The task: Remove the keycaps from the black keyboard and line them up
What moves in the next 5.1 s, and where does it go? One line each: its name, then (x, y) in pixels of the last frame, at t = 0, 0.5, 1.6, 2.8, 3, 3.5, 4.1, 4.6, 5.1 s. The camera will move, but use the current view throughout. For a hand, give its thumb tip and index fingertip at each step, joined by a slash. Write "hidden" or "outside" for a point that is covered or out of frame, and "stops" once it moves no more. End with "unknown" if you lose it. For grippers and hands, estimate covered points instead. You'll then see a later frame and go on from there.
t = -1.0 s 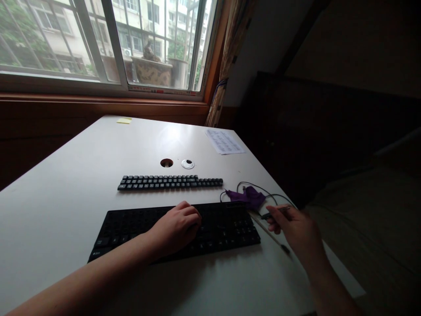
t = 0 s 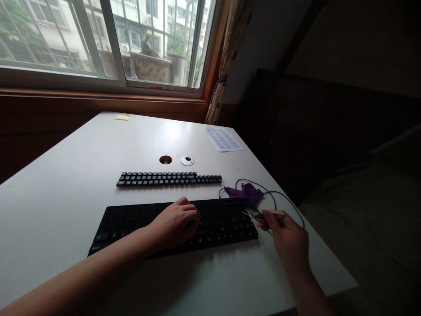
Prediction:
wire keycap puller: (261, 217) (256, 204) (261, 211) (253, 204) (234, 202) (216, 207) (212, 209) (208, 213) (209, 214)
black keycap: hidden hidden hidden hidden (213, 198) (198, 201) (198, 202) (198, 207) (199, 210)
left hand: (197, 223)/(202, 225) (197, 223)/(202, 225) (197, 223)/(200, 226) (196, 222)/(202, 220) (200, 216)/(202, 211) (198, 210)/(198, 201) (196, 208)/(197, 204) (197, 213)/(197, 210) (199, 215)/(199, 212)
right hand: (264, 212)/(264, 214) (246, 198)/(255, 209) (257, 203)/(262, 218) (253, 192)/(251, 202) (237, 194)/(230, 199) (220, 206)/(214, 207) (213, 208)/(210, 204) (206, 213)/(203, 215) (207, 213)/(204, 214)

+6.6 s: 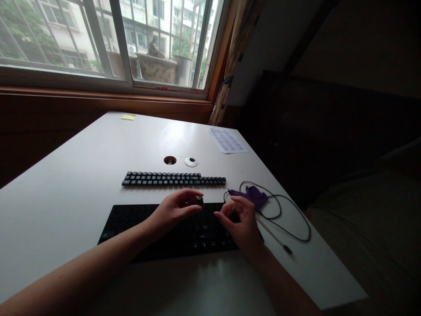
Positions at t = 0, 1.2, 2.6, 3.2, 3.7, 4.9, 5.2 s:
black keycap: (199, 201) (228, 188) stops
left hand: (202, 208)/(203, 197) (202, 209)/(205, 211) (204, 235)/(213, 235) stops
right hand: (220, 213)/(232, 199) (231, 196)/(230, 184) (231, 190)/(229, 183) stops

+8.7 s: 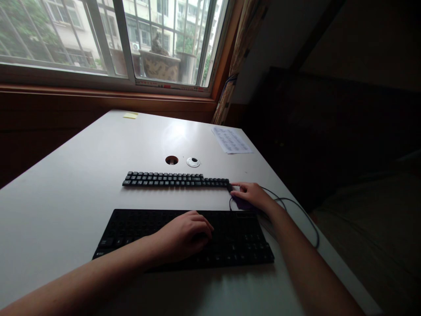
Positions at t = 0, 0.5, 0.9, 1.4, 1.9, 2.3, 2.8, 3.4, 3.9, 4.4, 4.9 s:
wire keycap puller: hidden hidden hidden hidden hidden hidden hidden hidden hidden (280, 198) (200, 200)
left hand: (206, 242)/(212, 243) (207, 241)/(213, 243) (207, 241)/(212, 242) (207, 241)/(213, 242) (208, 241)/(213, 242) (207, 241)/(213, 242) (206, 242)/(213, 242) (206, 241)/(212, 242) (206, 241)/(212, 243) (205, 237)/(209, 237) (155, 206)/(163, 200)
right hand: (233, 193)/(231, 185) (233, 192)/(231, 185) (233, 192)/(231, 185) (233, 192)/(231, 185) (233, 192)/(231, 185) (233, 192)/(231, 186) (234, 193)/(232, 186) (234, 193)/(232, 186) (247, 180)/(245, 178) (299, 181)/(269, 186) (206, 194)/(202, 194)

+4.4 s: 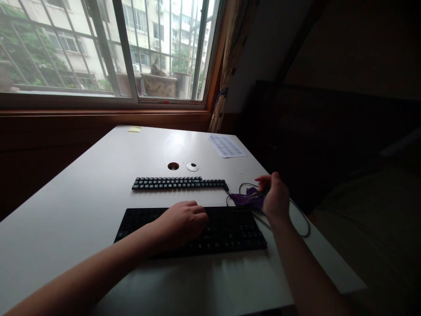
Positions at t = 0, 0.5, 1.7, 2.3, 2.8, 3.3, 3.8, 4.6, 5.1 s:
wire keycap puller: (265, 189) (199, 192) (146, 210) (134, 204) (138, 213) (135, 216) (124, 219) (113, 223) (132, 219)
left hand: (205, 224)/(209, 225) (164, 199)/(170, 195) (126, 204)/(132, 203) (123, 212)/(128, 211) stops
right hand: (277, 174)/(256, 180) (203, 186)/(201, 187) (146, 217)/(145, 214) (129, 213)/(131, 212) (133, 209)/(136, 213) (122, 218)/(135, 219) (107, 229)/(126, 224) (95, 238)/(115, 230) (122, 219)/(127, 231)

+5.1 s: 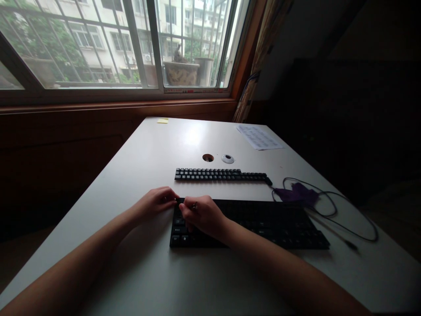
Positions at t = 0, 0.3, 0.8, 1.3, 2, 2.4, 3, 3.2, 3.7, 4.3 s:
wire keycap puller: (189, 209) (191, 210) (184, 207) (199, 212) (200, 206) (202, 201) (205, 204) (205, 204) (203, 210) (213, 203)
black keycap: hidden hidden hidden (182, 219) (183, 209) (183, 201) (187, 205) (187, 207) (184, 198) (176, 192)
left hand: (177, 202)/(176, 202) (177, 202)/(177, 201) (175, 202)/(176, 202) (177, 201)/(178, 201) (182, 214)/(186, 209) (182, 204)/(186, 201) (186, 210)/(192, 202) (186, 212)/(193, 204) (183, 200)/(185, 195) (177, 193)/(177, 190)
right hand: (181, 209)/(187, 220) (184, 207)/(192, 220) (176, 206)/(185, 217) (196, 205)/(197, 216) (202, 199)/(200, 207) (205, 196)/(203, 200) (206, 197)/(206, 204) (207, 193)/(204, 202) (201, 208)/(202, 217) (213, 195)/(210, 204)

